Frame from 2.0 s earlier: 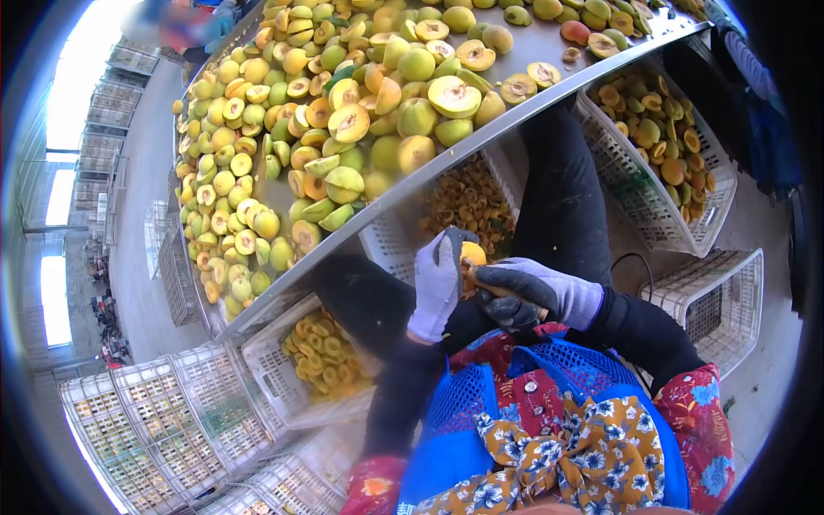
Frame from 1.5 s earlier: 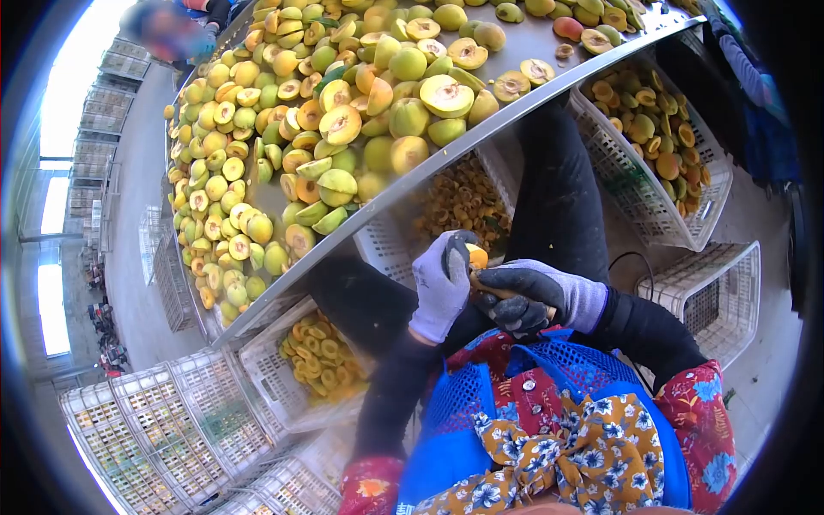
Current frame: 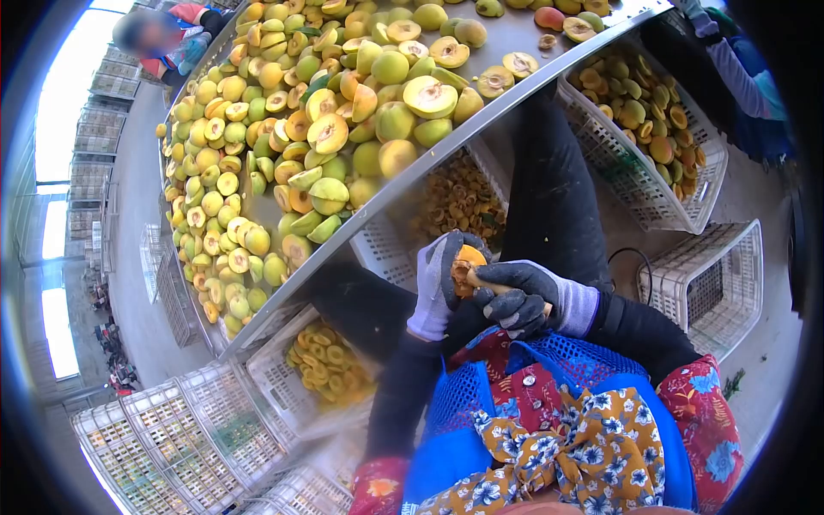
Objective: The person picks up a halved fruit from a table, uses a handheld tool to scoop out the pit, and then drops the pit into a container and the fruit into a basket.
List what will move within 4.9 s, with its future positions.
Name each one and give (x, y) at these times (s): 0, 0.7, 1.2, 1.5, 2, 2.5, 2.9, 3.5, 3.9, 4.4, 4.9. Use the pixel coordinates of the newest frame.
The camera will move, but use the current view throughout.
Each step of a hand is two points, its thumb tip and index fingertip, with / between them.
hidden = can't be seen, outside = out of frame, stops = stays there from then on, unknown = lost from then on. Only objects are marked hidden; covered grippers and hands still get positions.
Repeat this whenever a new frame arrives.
wooden-handled pitting tool: (489, 285) (473, 278) (482, 250) (470, 234) (456, 241) (461, 218) (482, 232) (472, 262) (474, 269) (473, 268) (467, 268)
orange peach half: (469, 267) (464, 255) (450, 257) (449, 259) (444, 253) (447, 251) (440, 256) (449, 264) stops
left hand: (466, 242)/(474, 246) (434, 234)/(458, 236) (431, 243)/(451, 235) (420, 245)/(454, 232) (436, 245)/(448, 233) (430, 241)/(446, 225) (427, 252)/(436, 231) (419, 249)/(442, 237) (432, 254)/(446, 250) (448, 253)/(444, 245) (445, 261)/(439, 248)
right hand: (483, 269)/(491, 293) (467, 280)/(478, 303) (477, 267)/(494, 258) (461, 272)/(477, 237) (451, 275)/(457, 243) (453, 253)/(464, 230) (485, 246)/(492, 235) (478, 284)/(488, 263) (478, 292)/(489, 273) (473, 284)/(488, 270) (470, 292)/(486, 274)

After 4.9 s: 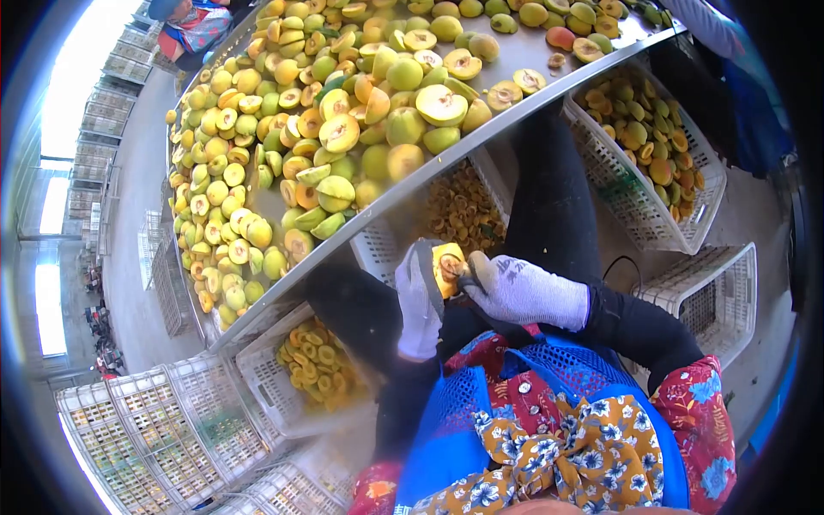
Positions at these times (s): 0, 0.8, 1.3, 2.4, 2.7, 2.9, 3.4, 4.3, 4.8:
wooden-handled pitting tool: (466, 272) (474, 279) (465, 245) (440, 271) (448, 264) (456, 259) (426, 239) (429, 248) (440, 252)
orange peach half: (448, 268) (456, 272) (441, 264) (416, 296) (314, 356) hidden hidden hidden hidden
yellow peach half: (297, 245) (297, 245) (297, 245) (297, 245) (297, 245) (297, 245) (283, 243) (402, 229) (419, 228)
left hand: (445, 264)/(440, 251) (445, 250)/(451, 249) (423, 244)/(444, 241) (401, 294)/(408, 275) (306, 355)/(297, 351) (271, 311)/(243, 316) (284, 245)/(262, 243) (371, 219)/(392, 213) (394, 213)/(410, 212)
right hand: (468, 295)/(484, 279) (467, 283)/(483, 304) (461, 269)/(473, 249) (424, 310)/(438, 277) (444, 291)/(459, 278) (454, 280)/(470, 273) (429, 255)/(436, 242) (427, 268)/(441, 258) (435, 231)/(444, 270)

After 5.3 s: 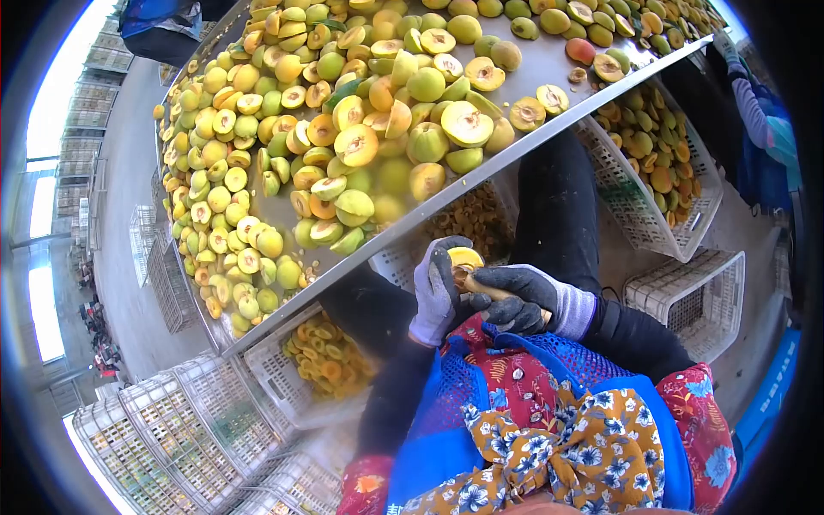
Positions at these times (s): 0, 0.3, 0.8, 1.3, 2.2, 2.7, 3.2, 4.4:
wooden-handled pitting tool: (487, 290) (481, 278) (491, 283) (497, 283) (480, 245) (480, 254) (445, 266) (469, 275)
yellow peach half: (465, 264) (464, 252) (468, 263) (476, 259) (307, 326) hidden hidden hidden
green peach half: (348, 241) (348, 241) (348, 241) (348, 241) (348, 241) (344, 235) (415, 260) (457, 259)
left hand: (440, 252)/(464, 246) (454, 244)/(459, 240) (442, 232)/(475, 247) (458, 242)/(480, 243) (313, 325)/(293, 325) (353, 238)/(331, 233) (375, 261)/(400, 235) (442, 254)/(443, 240)
right hand: (480, 270)/(477, 301) (476, 264)/(481, 294) (477, 272)/(488, 296) (492, 264)/(495, 294) (482, 254)/(476, 233) (482, 269)/(489, 255) (454, 289)/(462, 267) (473, 277)/(484, 302)

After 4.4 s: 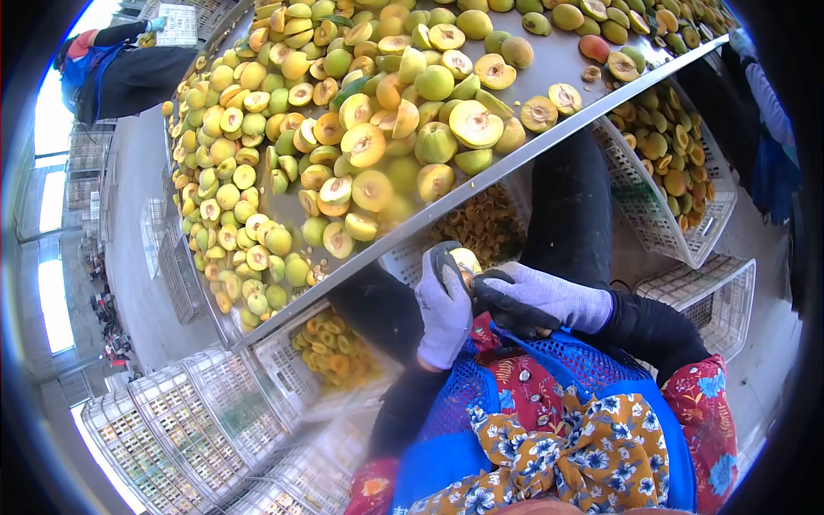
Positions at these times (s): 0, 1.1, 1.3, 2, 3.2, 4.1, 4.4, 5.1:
wooden-handled pitting tool: (474, 282) (506, 287) (504, 290) (498, 269) (444, 257) (478, 237) (471, 239) (475, 277)
green peach half: (463, 264) (485, 270) (486, 263) (483, 269) hidden hidden hidden hidden
peach half with leaf: (339, 239) (339, 239) (339, 239) (339, 239) (404, 260) (441, 269) (445, 260) (455, 268)
left hand: (448, 260)/(449, 245) (477, 262)/(483, 251) (474, 255)/(482, 246) (478, 247)/(492, 257) (380, 250)/(403, 236) (417, 263)/(433, 251) (440, 259)/(439, 247) (426, 261)/(443, 250)
right hand: (478, 285)/(489, 309) (501, 271)/(509, 297) (498, 272)/(500, 304) (490, 292)/(504, 301) (447, 281)/(460, 259) (464, 266)/(477, 235) (463, 266)/(470, 236) (474, 299)/(491, 283)

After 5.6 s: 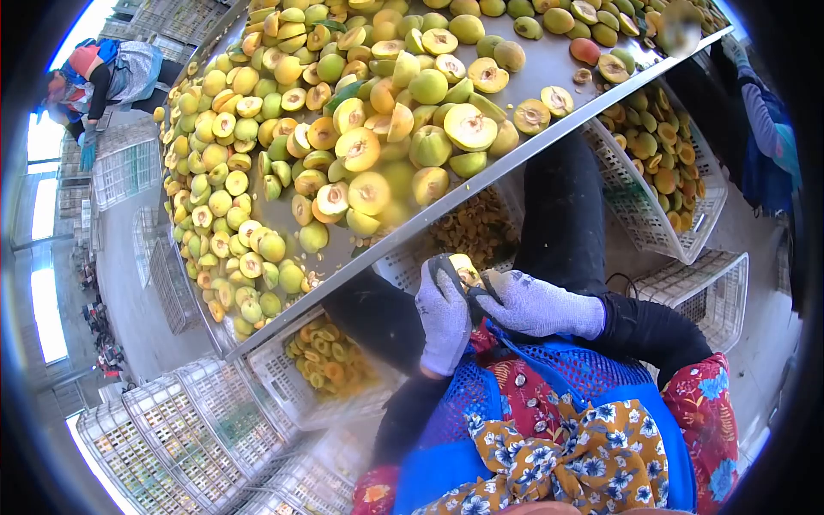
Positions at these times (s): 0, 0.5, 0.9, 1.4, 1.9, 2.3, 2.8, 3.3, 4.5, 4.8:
wooden-handled pitting tool: (478, 287) (496, 293) (510, 292) (486, 268) (486, 272) (448, 265) (452, 276) (458, 280) (468, 282) (470, 282)
peach half with leaf: (463, 270) (473, 261) (495, 263) (325, 331) hidden hidden hidden hidden hidden hidden
yellow-green peach half: (362, 221) (362, 221) (362, 221) (362, 221) (351, 219) (401, 250) (430, 263) (442, 264) (455, 264) (464, 262)
left hand: (441, 266)/(444, 258) (453, 258)/(460, 244) (484, 265)/(486, 248) (314, 327)/(300, 327) (358, 219)/(338, 214) (372, 239)/(394, 224) (407, 254)/(427, 245) (419, 256)/(434, 246) (436, 264)/(444, 232) (444, 241)/(461, 240)
right hand: (472, 302)/(485, 297) (483, 276)/(496, 307) (494, 272)/(494, 298) (483, 248)/(471, 280) (479, 252)/(470, 281) (451, 283)/(460, 266) (453, 302)/(467, 279) (459, 280)/(474, 310) (467, 286)/(468, 310) (470, 279)/(475, 307)

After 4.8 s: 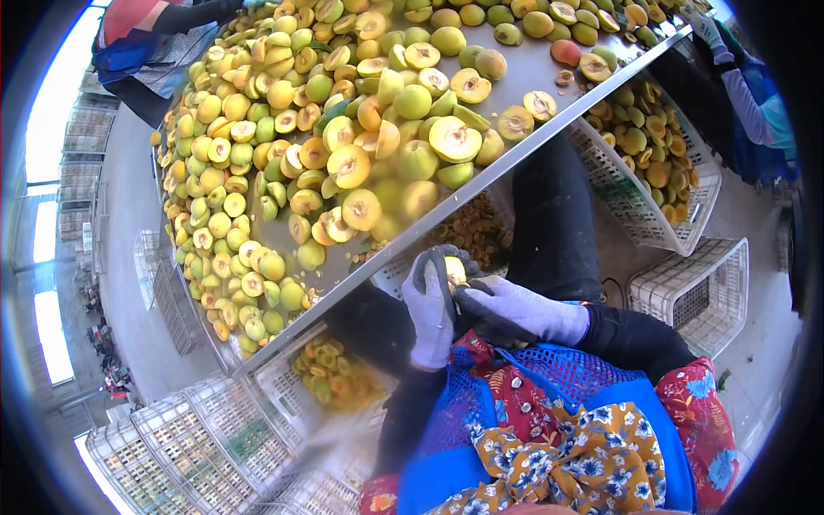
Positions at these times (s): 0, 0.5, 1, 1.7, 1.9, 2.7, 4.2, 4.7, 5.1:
wooden-handled pitting tool: (461, 291) (487, 299) (472, 283) (486, 288) (482, 280) (451, 278) (464, 276) (442, 270) (449, 282)
yellow-green peach half: (453, 272) (468, 270) (468, 261) hidden hidden hidden hidden hidden hidden
pale yellow peach half: (362, 209) (362, 209) (362, 209) (362, 209) (364, 210) (434, 261) hidden hidden hidden
greenish peach half: hidden hidden hidden hidden hidden (360, 228) (361, 220) (417, 270) (429, 271)
left hand: (433, 253)/(450, 251) (452, 255)/(471, 253) (439, 243)/(466, 240) (364, 208)/(331, 190) (388, 223)/(360, 207) (404, 261)/(417, 246) (360, 217)/(344, 212) (375, 249)/(421, 241) (400, 258)/(422, 248)
right hand: (460, 288)/(467, 315) (477, 277)/(486, 310) (471, 286)/(487, 309) (474, 274)/(475, 297) (473, 270)/(473, 293) (447, 305)/(457, 289) (466, 282)/(473, 302) (451, 295)/(464, 273) (450, 302)/(466, 285)

